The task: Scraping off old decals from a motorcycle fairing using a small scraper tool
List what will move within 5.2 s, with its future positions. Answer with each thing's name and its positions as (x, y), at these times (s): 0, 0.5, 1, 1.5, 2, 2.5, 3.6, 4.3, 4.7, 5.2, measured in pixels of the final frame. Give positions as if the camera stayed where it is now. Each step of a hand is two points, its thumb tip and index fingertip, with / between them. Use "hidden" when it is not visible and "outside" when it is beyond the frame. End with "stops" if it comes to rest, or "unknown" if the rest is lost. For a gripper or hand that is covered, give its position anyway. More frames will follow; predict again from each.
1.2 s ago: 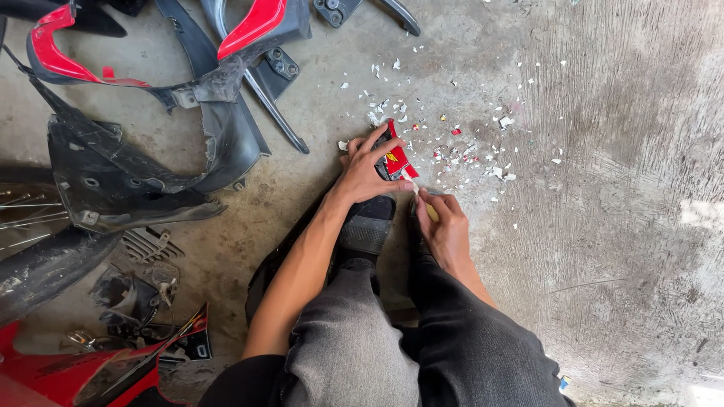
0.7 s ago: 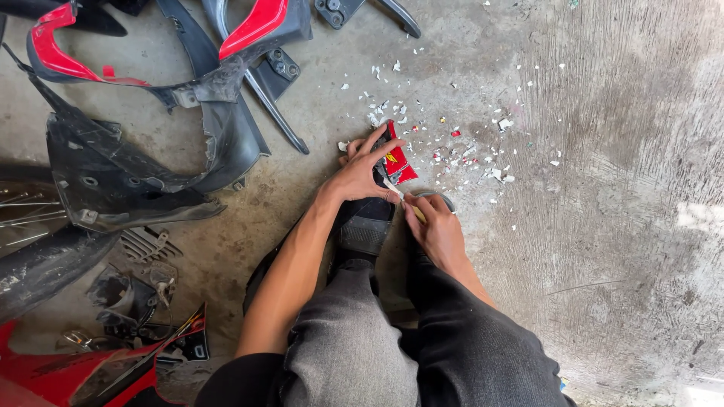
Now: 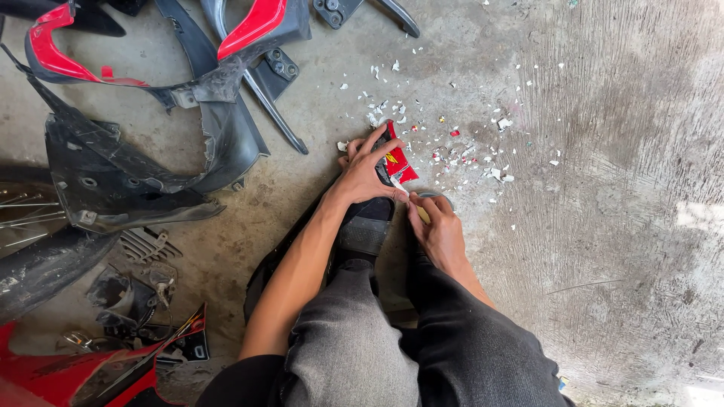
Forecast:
small scraper knife with yellow handle: (412, 201) (411, 202) (412, 202) (414, 202) (418, 204) (412, 203) (419, 201) (433, 201) (438, 195) (421, 180)
left hand: (411, 200)/(404, 145) (408, 200)/(404, 146) (411, 202)/(405, 147) (413, 201)/(405, 147) (411, 202)/(404, 145) (408, 201)/(403, 144) (417, 195)/(404, 148) (412, 202)/(405, 144) (414, 197)/(406, 139) (409, 177)/(407, 156)
right hand: (408, 206)/(409, 202) (406, 207)/(407, 204) (407, 206)/(410, 204) (409, 206)/(413, 206) (413, 203)/(416, 204) (406, 207)/(411, 199) (415, 203)/(418, 201) (428, 196)/(431, 194) (448, 200)/(438, 203) (423, 187)/(422, 183)

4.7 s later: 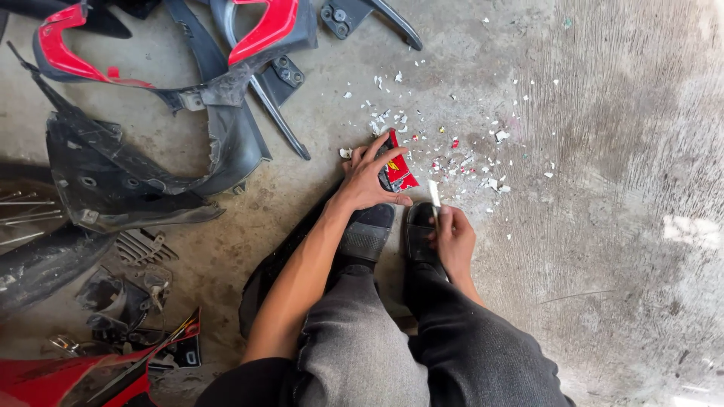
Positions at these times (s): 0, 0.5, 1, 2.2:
small scraper knife with yellow handle: (437, 203) (421, 189) (437, 184) (413, 210)
left hand: (414, 205)/(407, 149) (410, 185)/(408, 166) (380, 151)/(387, 166) (409, 207)/(409, 161)
right hand: (446, 209)/(437, 211) (423, 195)/(422, 192) (442, 192)/(438, 191) (412, 221)/(410, 215)

